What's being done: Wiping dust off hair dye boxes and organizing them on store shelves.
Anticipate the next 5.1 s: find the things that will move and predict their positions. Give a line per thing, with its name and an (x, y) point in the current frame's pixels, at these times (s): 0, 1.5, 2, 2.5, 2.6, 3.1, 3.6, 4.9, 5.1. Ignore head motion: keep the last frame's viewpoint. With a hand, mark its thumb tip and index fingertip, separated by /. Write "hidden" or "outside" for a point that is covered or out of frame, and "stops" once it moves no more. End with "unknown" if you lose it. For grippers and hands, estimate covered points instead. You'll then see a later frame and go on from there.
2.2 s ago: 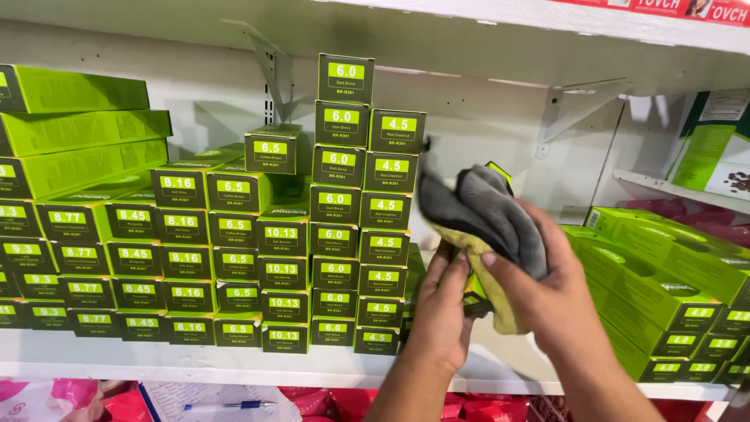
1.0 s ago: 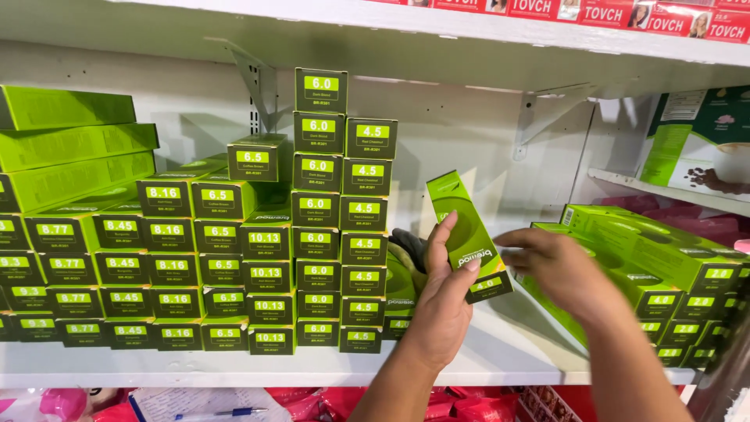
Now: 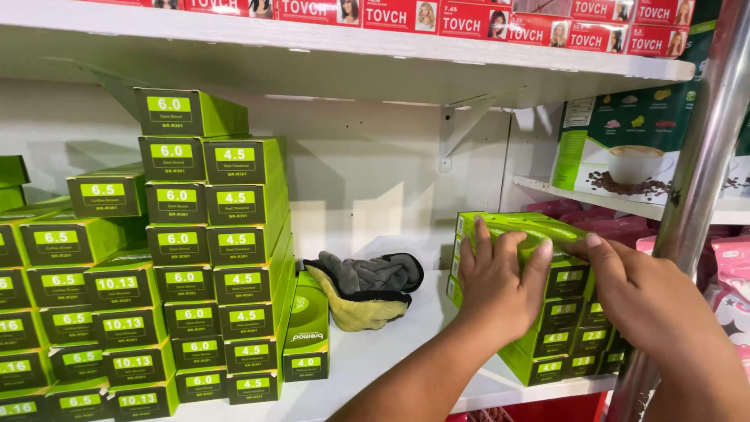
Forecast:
gray and yellow cleaning cloth: (366, 290) (366, 290) (366, 290) (366, 290) (366, 290) (385, 317) (408, 235) (401, 224) (413, 208)
green 4.0 hair dye box: (527, 249) (505, 262) stops
green 4.0 hair dye box: (308, 322) (306, 313) (320, 288) (339, 255) (335, 275) (331, 300) (352, 249) (383, 271) (401, 262)
left hand: (548, 254)/(517, 232) (349, 344)/(319, 274) (351, 314)/(311, 257) (425, 330)/(356, 242) (395, 311)/(339, 246) (322, 277)/(323, 268) (369, 244)/(317, 238) (378, 246)/(374, 242) (381, 244)/(394, 240)
right hand: (599, 240)/(593, 243) (343, 328)/(336, 307) (343, 318)/(335, 287) (355, 298)/(361, 244) (342, 292)/(350, 261) (373, 309)/(354, 261) (429, 221)/(427, 222) (406, 211)/(392, 196) (427, 198)/(405, 198)

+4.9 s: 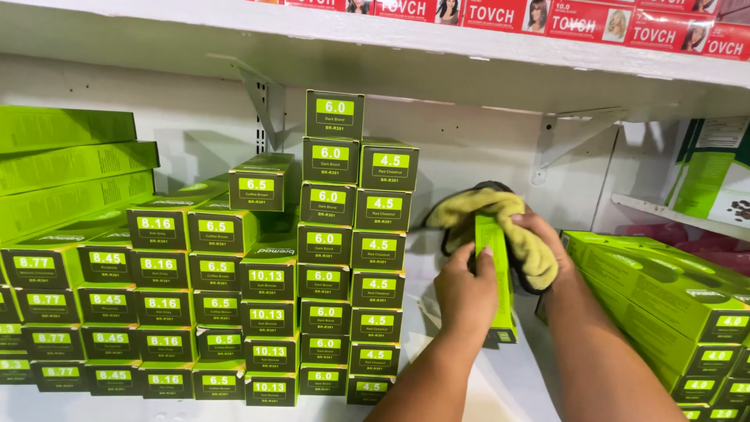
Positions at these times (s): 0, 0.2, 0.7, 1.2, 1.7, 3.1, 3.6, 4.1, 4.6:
gray and yellow cleaning cloth: (504, 229) (518, 213) (503, 222) (510, 229) (491, 270) (515, 235) (501, 264) (439, 317) (439, 317)
green 4.0 hair dye box: (495, 275) (516, 269) (498, 261) (487, 255) (452, 269) (496, 248) (481, 238) (483, 235) (620, 212)
left hand: (489, 250)/(478, 244) (491, 248)/(501, 245) (468, 243)/(480, 239) (468, 240)/(466, 226) (438, 261)/(452, 238) (480, 226)/(492, 206) (484, 230)/(443, 211) (487, 229)/(434, 215) (614, 190)/(522, 191)
right hand: (515, 216)/(495, 199) (538, 204)/(510, 202) (514, 223)/(493, 225) (502, 239)/(485, 228) (493, 300)/(475, 231) (513, 209)/(499, 206) (509, 213)/(495, 214) (553, 287)/(535, 216) (665, 265)/(685, 218)

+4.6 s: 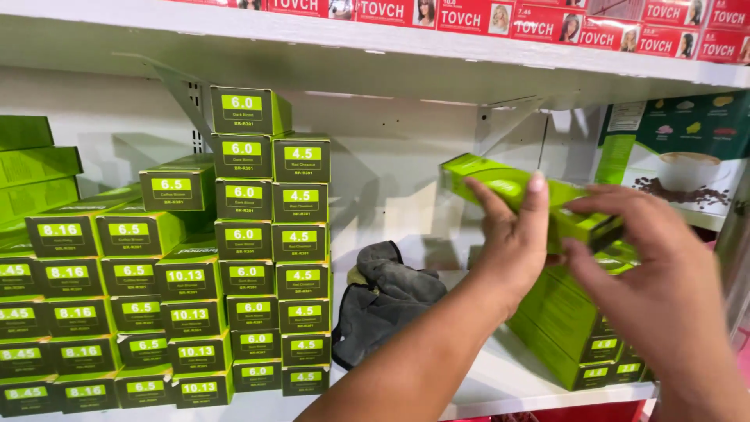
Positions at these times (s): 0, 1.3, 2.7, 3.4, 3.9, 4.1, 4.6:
gray and yellow cleaning cloth: (387, 305) (387, 305) (387, 305) (387, 305) (413, 342) (419, 341) (403, 269)
green 4.0 hair dye box: (530, 202) (549, 244) (553, 236) stops
green 4.5 hair dye box: (302, 158) (302, 158) (288, 159) (386, 254) (382, 240) (372, 238) (355, 232)
left hand: (528, 182)/(457, 186) (549, 319)/(508, 220) (293, 305)/(184, 204) (376, 262)/(383, 227) (360, 248)/(356, 210) (342, 249)/(339, 209) (368, 247)/(346, 243)
right hand: (565, 248)/(578, 205) (541, 265)/(564, 204) (288, 188)/(334, 148) (400, 326)/(425, 261) (395, 285)/(386, 256) (392, 254)/(376, 249) (413, 233)/(417, 210)

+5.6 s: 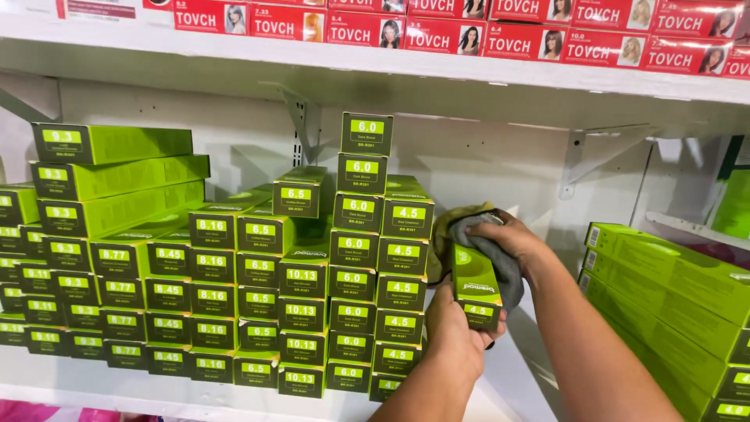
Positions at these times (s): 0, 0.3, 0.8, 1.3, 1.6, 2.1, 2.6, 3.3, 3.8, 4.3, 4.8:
gray and yellow cleaning cloth: (480, 240) (487, 234) (506, 217) (536, 230) (494, 236) (486, 239) (507, 221) (544, 214) (551, 211) (543, 215) (533, 315)
green 4.5 hair dye box: (476, 281) (495, 278) (486, 225) (470, 232) (448, 240) (445, 252) (470, 233) (515, 239) (537, 255) (508, 222) (515, 196)
left hand: (454, 269)/(482, 278) (474, 263)/(500, 279) (485, 219)/(460, 213) (458, 224)/(426, 224) (455, 237)/(439, 227) (456, 232)/(448, 250) (465, 217)/(432, 236) (544, 234)/(500, 215) (548, 245)/(530, 231) (532, 244)/(512, 215) (518, 208)/(491, 174)
right hand: (473, 225)/(477, 216) (502, 219)/(495, 219) (530, 211)/(511, 212) (563, 208)/(541, 188) (495, 251)/(494, 196) (484, 243)/(480, 204) (506, 224)/(500, 211) (575, 191)/(542, 185) (563, 200)/(555, 200) (555, 195)/(529, 200) (514, 235)/(498, 233)

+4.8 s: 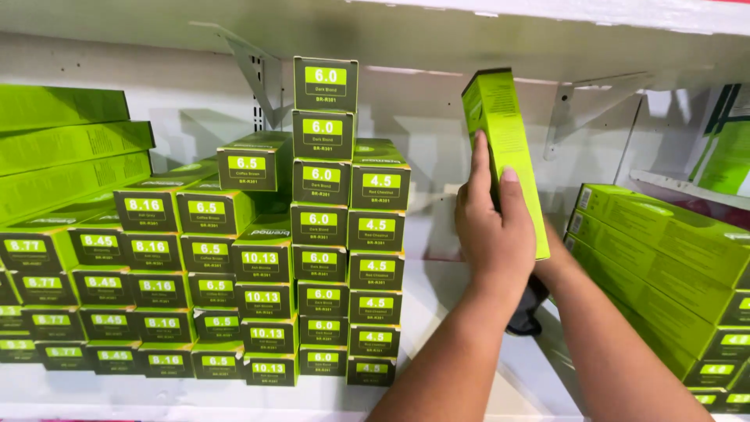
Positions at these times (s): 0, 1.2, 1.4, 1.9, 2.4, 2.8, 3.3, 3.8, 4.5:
gray and yellow cleaning cloth: (527, 299) (505, 355) (494, 386) (532, 379) (414, 280) (455, 321) stops
green 4.5 hair dye box: (506, 164) (547, 281) (542, 282) (545, 277) (510, 269) (562, 308) (594, 367) (613, 382) (638, 384)
left hand: (510, 178)/(477, 140) (524, 237)/(503, 210) (524, 239)/(505, 211) (516, 230)/(498, 212) (509, 233)/(459, 205) (563, 261)/(513, 231) (614, 357)/(551, 296) outside/(562, 336) outside/(559, 341)
right hand: (504, 209)/(486, 209) (451, 343)/(435, 311) (436, 375)/(424, 340) (484, 347)/(464, 327) (491, 268)/(476, 248) (658, 298)/(624, 251) (593, 342)/(547, 312) (579, 338)/(548, 303) (580, 334)/(569, 323)

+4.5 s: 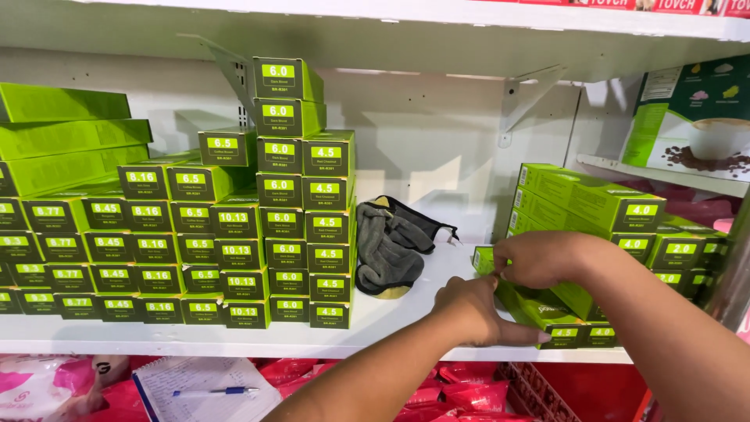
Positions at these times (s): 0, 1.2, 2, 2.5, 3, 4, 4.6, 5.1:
gray and yellow cleaning cloth: (395, 246) (395, 246) (395, 246) hidden hidden (421, 249) (420, 219) (467, 256)
green 4.5 hair dye box: (533, 302) (465, 245) stops
green 4.5 hair dye box: (329, 151) (342, 147) (307, 149) (341, 164) (347, 196) hidden (408, 259) (403, 241)
left hand: (541, 347)/(494, 287) (339, 224)/(326, 161) (354, 246)/(327, 162) (382, 230)/(370, 162) (377, 268)/(375, 225) (439, 279)/(366, 222) (429, 282)/(371, 211) (439, 285)/(369, 226)
right hand: (505, 277)/(501, 272) (342, 161)/(355, 129) (342, 188)/(349, 138) (383, 251)/(390, 178) (417, 216)/(414, 198) (397, 238)/(393, 231) (381, 227)/(404, 213) (436, 259)/(454, 244)

